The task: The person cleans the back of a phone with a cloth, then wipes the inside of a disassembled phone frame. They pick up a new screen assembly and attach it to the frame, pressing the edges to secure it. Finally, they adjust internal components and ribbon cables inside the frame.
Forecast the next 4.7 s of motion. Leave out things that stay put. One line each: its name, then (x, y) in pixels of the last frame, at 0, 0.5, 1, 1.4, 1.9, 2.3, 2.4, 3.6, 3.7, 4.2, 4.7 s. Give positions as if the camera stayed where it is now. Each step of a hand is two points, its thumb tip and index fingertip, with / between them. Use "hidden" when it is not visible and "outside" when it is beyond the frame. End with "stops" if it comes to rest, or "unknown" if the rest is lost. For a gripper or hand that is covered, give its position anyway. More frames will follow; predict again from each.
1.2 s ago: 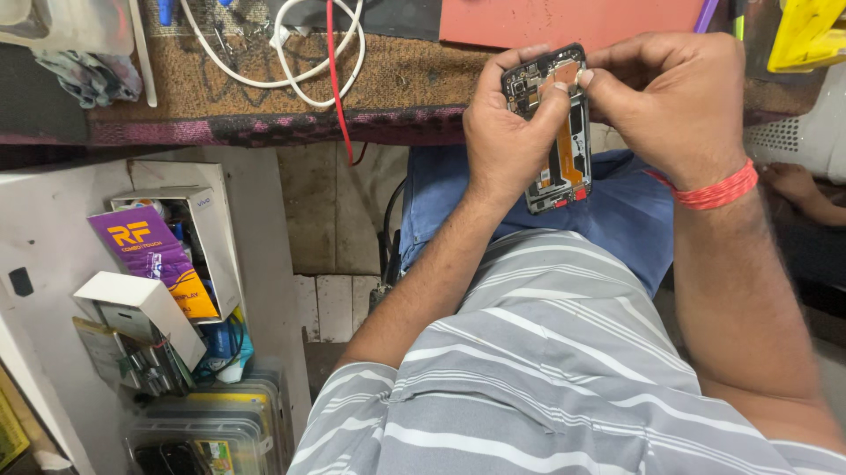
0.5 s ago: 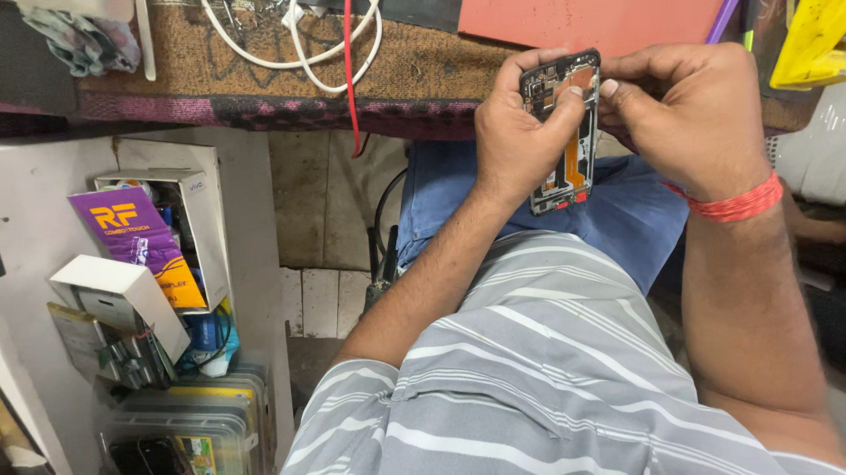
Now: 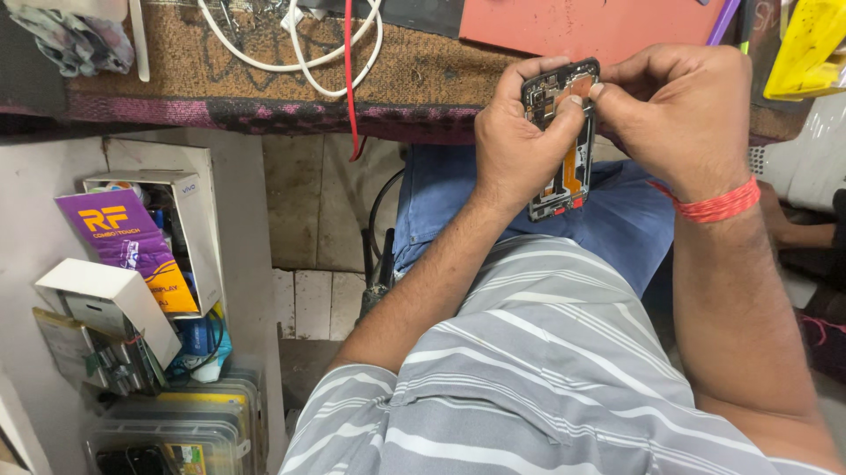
disassembled phone frame with orange ribbon cables: (560, 139) (559, 136) (563, 130) (556, 139) (557, 136) (553, 137) (556, 134) (542, 122) (537, 119) (519, 97) (542, 90)
left hand: (577, 100)/(560, 65) (574, 94)/(560, 57) (577, 83)/(559, 50) (572, 98)/(558, 65) (569, 86)/(551, 55) (568, 91)/(554, 56) (570, 85)/(553, 52) (546, 61)/(531, 32) (528, 57)/(515, 31) (448, 18)/outside outside
right hand: (598, 81)/(603, 82) (599, 80)/(600, 84) (617, 75)/(611, 58) (590, 80)/(602, 77) (603, 77)/(598, 71) (597, 82)/(599, 78) (605, 77)/(599, 68) (648, 110)/(633, 61) (584, 150)/(579, 109) (537, 150)/(561, 105) outside

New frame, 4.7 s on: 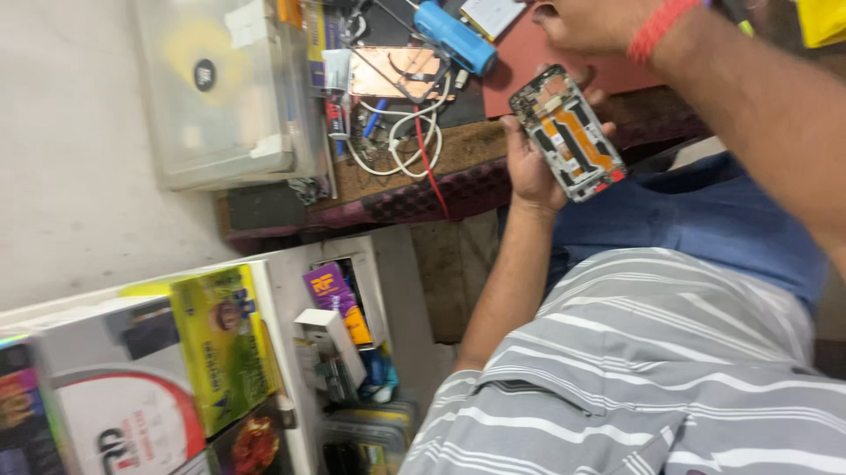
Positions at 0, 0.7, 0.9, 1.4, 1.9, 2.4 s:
disassembled phone frame with orange ribbon cables: (567, 133) (565, 132) (504, 133) (511, 132) stops
silver phone battery with yellow edges: (492, 15) (492, 15) (579, 34) (576, 86) stops
small black phone component: hidden hidden outside (623, 32) (613, 77) (605, 113)
left hand: (489, 86)/(556, 33) (479, 88)/(564, 40) (424, 116)/(472, 49) (436, 116)/(485, 66) (439, 118)/(489, 67) (442, 121)/(488, 71)
right hand: (514, 19)/(524, 19) outside (565, 8)/outside (594, 102)/(581, 96) (560, 171)/(544, 150) (578, 106)/(579, 96)

